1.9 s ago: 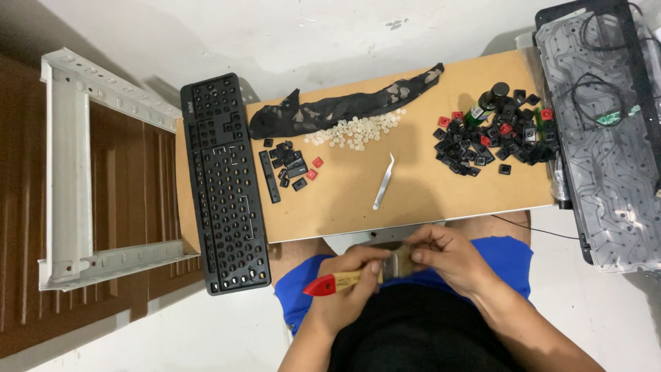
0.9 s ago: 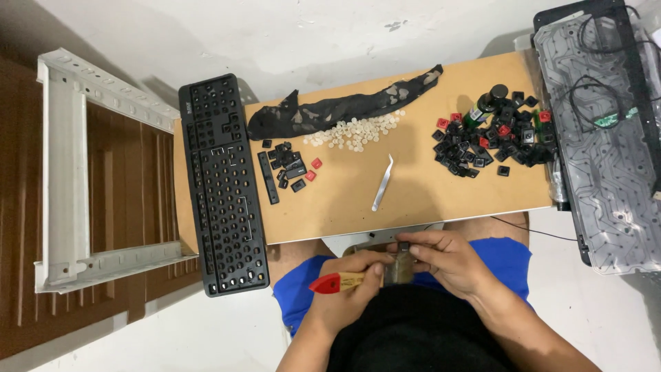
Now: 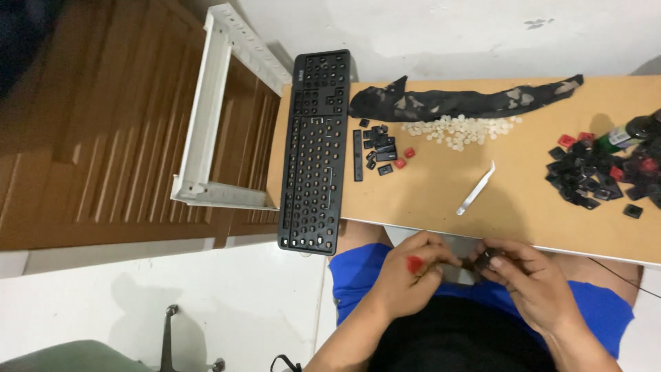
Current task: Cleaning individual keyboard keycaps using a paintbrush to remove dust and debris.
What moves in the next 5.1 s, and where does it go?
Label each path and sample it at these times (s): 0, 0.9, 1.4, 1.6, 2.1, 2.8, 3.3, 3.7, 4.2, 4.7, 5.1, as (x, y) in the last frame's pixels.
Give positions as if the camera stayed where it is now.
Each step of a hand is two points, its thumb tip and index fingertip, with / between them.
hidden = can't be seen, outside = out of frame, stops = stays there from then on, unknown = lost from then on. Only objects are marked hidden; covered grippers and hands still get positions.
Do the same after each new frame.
paintbrush with red-tipped wooden handle: (436, 267) (360, 148) (366, 236) (376, 243) (410, 268) (452, 286) (437, 282) (459, 281) (448, 271) stops
black keycap: (632, 211) (632, 211) (632, 211) (634, 207) (554, 241) (501, 266) (508, 255) (513, 265) (498, 264) (507, 273) (505, 266)
left hand: (436, 270)/(448, 264) (372, 155)/(354, 143) (385, 223)/(383, 213) (391, 232)/(394, 225) (428, 257)/(428, 253) (470, 280)/(478, 271) (453, 273)/(464, 272) (474, 276)/(482, 261) (461, 261)/(467, 254) (465, 268)/(472, 268) (463, 266)/(469, 264)
right hand: (495, 261)/(487, 244) (526, 250)/(520, 231) (635, 217)/(654, 199) (630, 216)/(637, 204) (562, 251)/(549, 229) (501, 268)/(486, 253) (518, 259)/(507, 244) (515, 261)/(500, 248) (498, 268)/(491, 256) (507, 281)/(503, 277) (503, 272)/(497, 262)

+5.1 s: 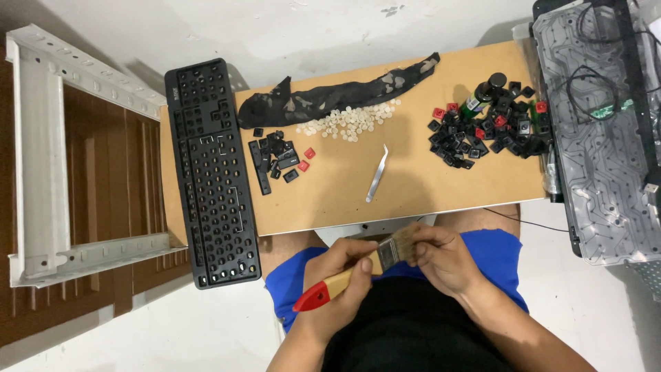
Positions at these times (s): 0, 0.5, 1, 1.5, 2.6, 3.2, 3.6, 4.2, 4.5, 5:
paintbrush with red-tipped wooden handle: (356, 273) (362, 281) (361, 270) (354, 268) (361, 277) (359, 268) (324, 268) (331, 262) (346, 265) (352, 256)
black keycap: (415, 243) (411, 246) (412, 238) (406, 241) (404, 234) (406, 217) (403, 192) (411, 189) (410, 195) (411, 211)
left hand: (370, 262)/(378, 256) (376, 268)/(384, 262) (374, 262)/(380, 254) (366, 259)/(374, 251) (371, 263)/(381, 258) (370, 255)/(379, 249) (339, 252)/(350, 237) (350, 253)/(359, 231) (360, 247)/(370, 234) (368, 246)/(374, 232)
right hand: (415, 249)/(409, 241) (416, 246)/(420, 240) (413, 243)/(410, 229) (407, 246)/(405, 225) (409, 242)/(408, 226) (412, 223)/(411, 211) (410, 198)/(402, 180) (417, 194)/(409, 175) (418, 199)/(415, 176) (412, 222)/(420, 214)

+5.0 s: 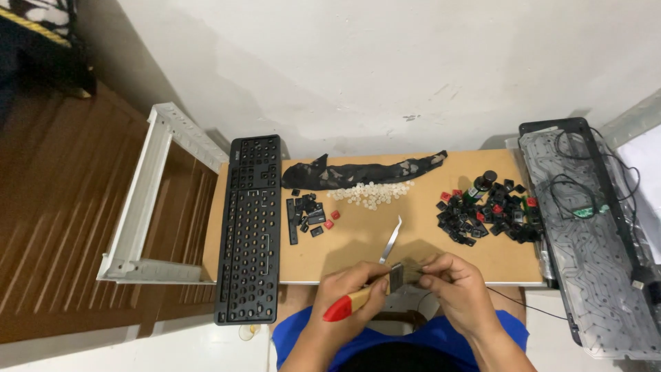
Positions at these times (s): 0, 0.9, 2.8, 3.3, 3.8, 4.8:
paintbrush with red-tipped wooden handle: (371, 291) (368, 321) hidden hidden (321, 349) (372, 300)
black keycap: hidden hidden hidden (476, 240) (488, 260) (426, 287)
left hand: (384, 284)/(389, 275) (379, 323)/(386, 301) unknown
right hand: (420, 282)/(428, 275) (394, 304)/(390, 292) outside/(503, 360) (473, 245)/(476, 234) (487, 263)/(491, 248) (429, 292)/(427, 277)

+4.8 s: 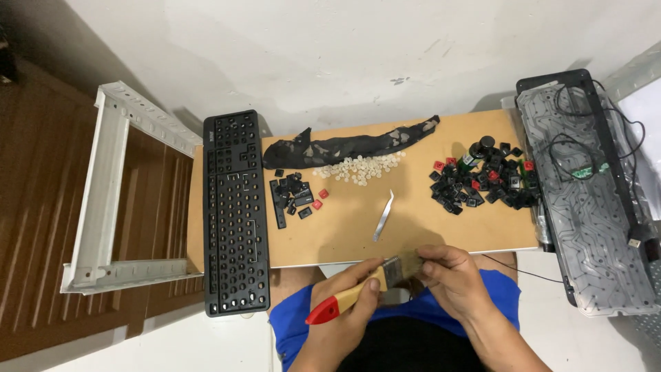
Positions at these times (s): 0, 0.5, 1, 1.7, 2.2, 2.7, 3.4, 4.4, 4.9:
paintbrush with red-tipped wooden handle: (364, 288) (355, 283) (363, 288) (380, 285) (377, 289) (352, 286) (384, 307) (355, 284) (341, 317)
black keycap: (420, 262) (412, 262) (415, 262) (417, 253) (415, 252) (416, 259) (416, 256) (417, 255) (341, 207)
left hand: (369, 278)/(373, 259) (369, 277)/(373, 257) (384, 283)/(388, 260) (394, 281)/(394, 256) (389, 281)/(395, 264) (368, 273)/(373, 256) (396, 296)/(403, 275) (367, 274)/(377, 263) (351, 309)/(359, 295)
right hand: (424, 267)/(421, 252) (424, 267)/(418, 256) (424, 265)/(412, 253) (423, 257)/(422, 243) (420, 258)/(414, 245) (423, 266)/(416, 245) (425, 258)/(415, 249) (425, 254)/(414, 253) (337, 214)/(333, 206)

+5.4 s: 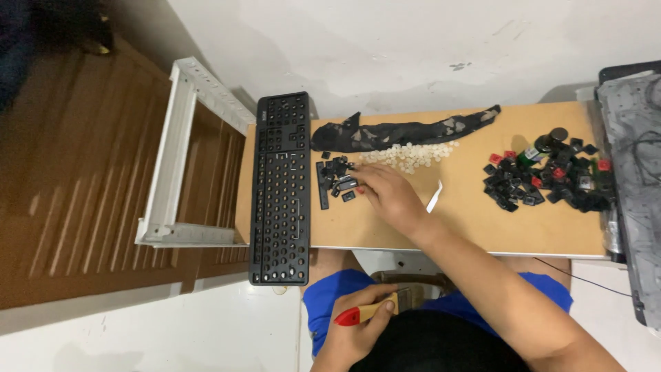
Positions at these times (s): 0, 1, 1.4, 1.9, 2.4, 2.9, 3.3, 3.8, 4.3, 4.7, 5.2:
paintbrush with red-tipped wooden handle: (378, 307) (411, 302) (414, 301) (411, 304) (412, 307) (416, 306) (406, 309) (405, 293) (421, 288) (421, 295) (415, 293)
black keycap: hidden hidden hidden hidden hidden hidden (533, 196) (516, 243) (458, 260) (464, 274) (465, 277)
keyboard base with circuit membrane and cable: (636, 191) outside outside outside outside stops
left hand: (393, 302)/(400, 291) (421, 296)/(423, 287) (429, 300)/(434, 290) (426, 302)/(431, 292) (426, 304)/(431, 294) (430, 306)/(435, 294) (420, 307)/(424, 293) (420, 292)/(423, 274) (437, 284)/(443, 268) (439, 290)/(447, 272) (435, 288)/(440, 275)
right hand: (362, 190)/(353, 177) outside outside outside outside (555, 285)/(556, 286) (530, 203)/(536, 188) (513, 250)/(516, 236) (463, 265)/(457, 249) (466, 280)/(467, 267) (468, 283)/(470, 272)

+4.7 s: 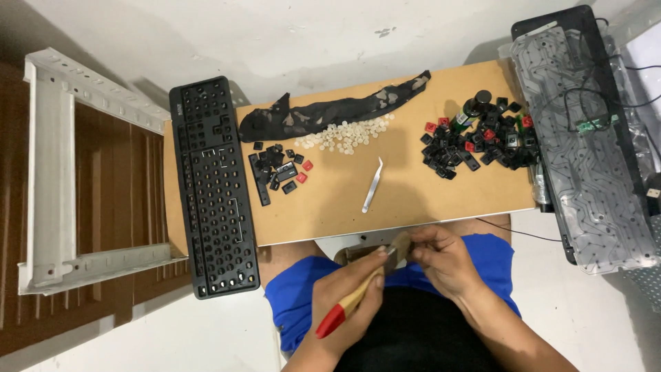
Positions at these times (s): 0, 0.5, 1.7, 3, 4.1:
paintbrush with red-tipped wooden handle: (364, 286) (358, 284) (361, 298) (348, 289) (369, 319)
black keycap: (411, 247) (412, 250) (402, 259) stops
left hand: (381, 278)/(387, 258) (378, 276)/(382, 260) (374, 290)/(385, 276) (364, 274)/(375, 267) (380, 302)/(393, 296)
right hand: (413, 254)/(413, 240) (415, 256)/(417, 244) (406, 266)/(406, 259) (415, 262)/(413, 252) (413, 264)/(410, 258)

